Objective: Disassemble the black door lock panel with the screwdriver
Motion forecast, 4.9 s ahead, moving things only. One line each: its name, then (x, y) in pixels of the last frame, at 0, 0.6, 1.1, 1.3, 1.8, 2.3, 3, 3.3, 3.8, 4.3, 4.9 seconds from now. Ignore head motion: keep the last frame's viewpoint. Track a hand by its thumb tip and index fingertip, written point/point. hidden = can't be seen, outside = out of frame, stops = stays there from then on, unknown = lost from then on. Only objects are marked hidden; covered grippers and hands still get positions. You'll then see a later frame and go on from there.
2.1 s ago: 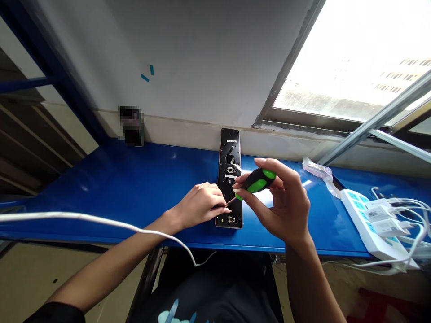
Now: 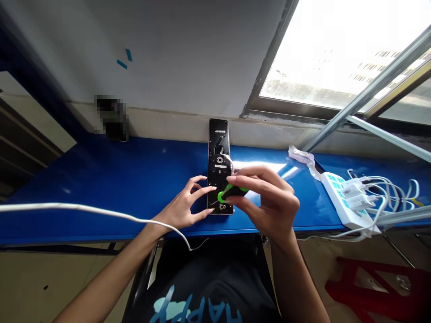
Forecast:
green and black screwdriver: (232, 190) (230, 183) (229, 191) (225, 184) (225, 189) (228, 194) (220, 192) (231, 181) (288, 169) (290, 170) (310, 157)
left hand: (211, 212)/(215, 190) (211, 212)/(215, 191) (211, 212)/(215, 191) (211, 211)/(215, 192) (211, 212)/(214, 193) (212, 212)/(215, 193) (211, 212)/(215, 193) (212, 214)/(216, 193) (245, 180)/(251, 180) (247, 190)/(245, 194) (255, 183)/(253, 184)
right hand: (230, 195)/(232, 178) (241, 184)/(231, 160) (224, 196)/(224, 176) (235, 186)/(223, 162) (230, 193)/(222, 169) (224, 199)/(222, 180) (225, 196)/(214, 174) (225, 191)/(228, 162) (277, 175)/(297, 152) (280, 176)/(298, 158) (294, 165)/(328, 143)

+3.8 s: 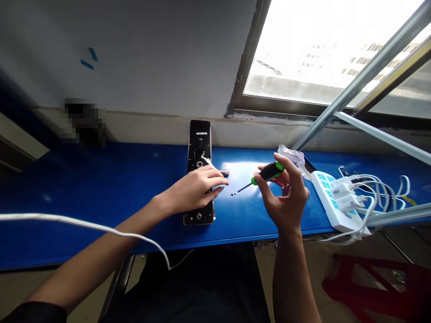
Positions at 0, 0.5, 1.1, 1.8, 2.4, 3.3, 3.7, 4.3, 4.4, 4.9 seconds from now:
green and black screwdriver: (266, 174) (270, 175) (287, 162) (258, 152) (238, 147) (210, 150) (204, 152) (196, 151) (190, 155) (175, 165)
left hand: (223, 188)/(230, 187) (231, 195)/(229, 199) (238, 188)/(237, 189) (218, 190)/(212, 188) (208, 189)/(204, 188) (196, 190)/(192, 190) (196, 193)/(193, 194) (183, 194)/(194, 188) (182, 194)/(192, 190) (182, 194)/(190, 188)
right hand: (257, 180)/(274, 155) (261, 181)/(278, 161) (272, 170)/(304, 146) (244, 165)/(272, 130) (228, 162)/(246, 123) (205, 164)/(210, 126) (200, 164)/(206, 125) (194, 165)/(192, 127) (189, 168)/(184, 133) (174, 183)/(161, 151)

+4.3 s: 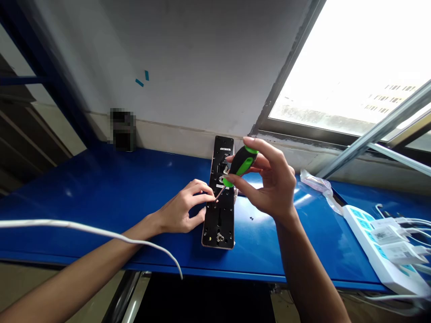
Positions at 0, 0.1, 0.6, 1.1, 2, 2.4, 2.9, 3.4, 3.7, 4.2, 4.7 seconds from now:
green and black screwdriver: (239, 165) (232, 168) (217, 177) (222, 174) (219, 176) (219, 178) (220, 179) (221, 176) (223, 175) (223, 178) (227, 180)
left hand: (206, 209)/(218, 204) (204, 209)/(215, 206) (204, 208)/(213, 203) (205, 209)/(215, 200) (200, 202)/(211, 199) (201, 201)/(211, 200) (201, 202)/(212, 201) (204, 202)/(216, 196) (204, 201)/(218, 194) (207, 199)/(215, 197) (214, 198)/(215, 182)
right hand: (230, 179)/(246, 140) (224, 181)/(236, 145) (210, 196)/(210, 160) (235, 172)/(218, 153) (223, 186)/(218, 158) (223, 185)/(221, 161) (226, 184)/(217, 161) (229, 180)/(215, 158) (235, 176)/(215, 157) (229, 182)/(220, 160) (222, 193)/(219, 164)

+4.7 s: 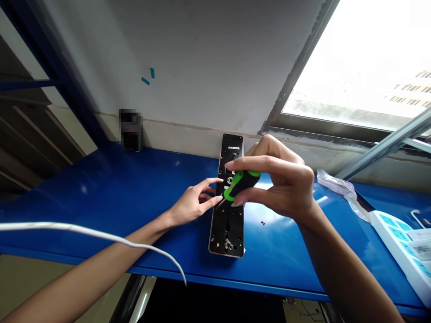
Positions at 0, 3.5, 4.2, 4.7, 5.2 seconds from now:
green and black screwdriver: (239, 184) (310, 179) (304, 182) (335, 180) (287, 144)
left hand: (222, 201)/(223, 183) (271, 224)/(270, 227) (262, 221)/(261, 225) (276, 222)/(270, 223) (240, 191)/(235, 193)
right hand: (233, 199)/(229, 164) (293, 176)/(306, 161) (290, 178)/(303, 168) (321, 170)/(344, 164) (269, 160)/(283, 114)

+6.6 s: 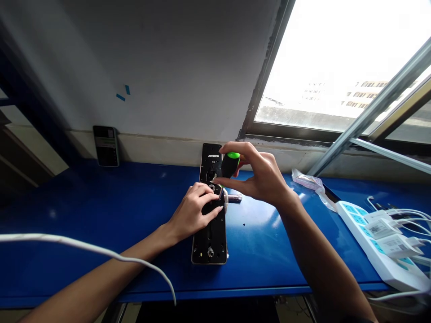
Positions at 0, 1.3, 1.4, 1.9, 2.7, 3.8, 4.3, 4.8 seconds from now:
green and black screwdriver: (229, 166) (233, 169) (231, 167) (233, 168) (232, 168) (230, 167) (232, 170) (252, 163)
right hand: (217, 183)/(218, 154) (234, 172)/(226, 149) (240, 162)/(223, 140) (239, 166)/(230, 145) (235, 167)/(228, 146) (235, 170)/(221, 143) (233, 179)/(221, 155) (246, 173)/(239, 148)

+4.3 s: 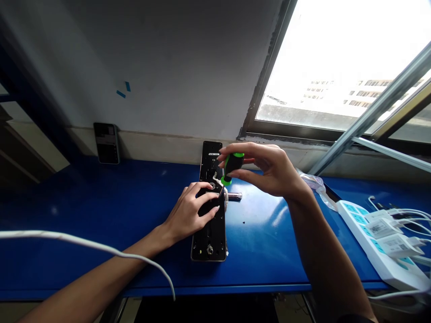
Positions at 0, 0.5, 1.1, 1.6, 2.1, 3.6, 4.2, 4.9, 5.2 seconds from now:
green and black screwdriver: (232, 168) (253, 160) (243, 186) (245, 163) (238, 155) (206, 151) (209, 153) (218, 169) (222, 170)
black door lock panel: (211, 197) (211, 197) (211, 197) (211, 197) (211, 197) (212, 197) (212, 198) (218, 214) (218, 214)
small black screw: (244, 223) (244, 223) (244, 223) (229, 220) (214, 203) hidden hidden hidden hidden
left hand: (216, 207)/(221, 196) (223, 207)/(226, 197) (231, 221)/(238, 209) (215, 210)/(224, 205) (214, 210)/(218, 205) (209, 196)/(209, 182) (211, 200)/(209, 176) (216, 218)/(217, 187) (217, 219)/(217, 186)
right hand: (233, 176)/(221, 152) (246, 171)/(239, 145) (240, 193)/(233, 183) (238, 166)/(235, 144) (230, 156)/(235, 135) (205, 165)/(201, 131) (213, 155)/(204, 129) (224, 170)/(212, 148) (223, 172)/(217, 149)

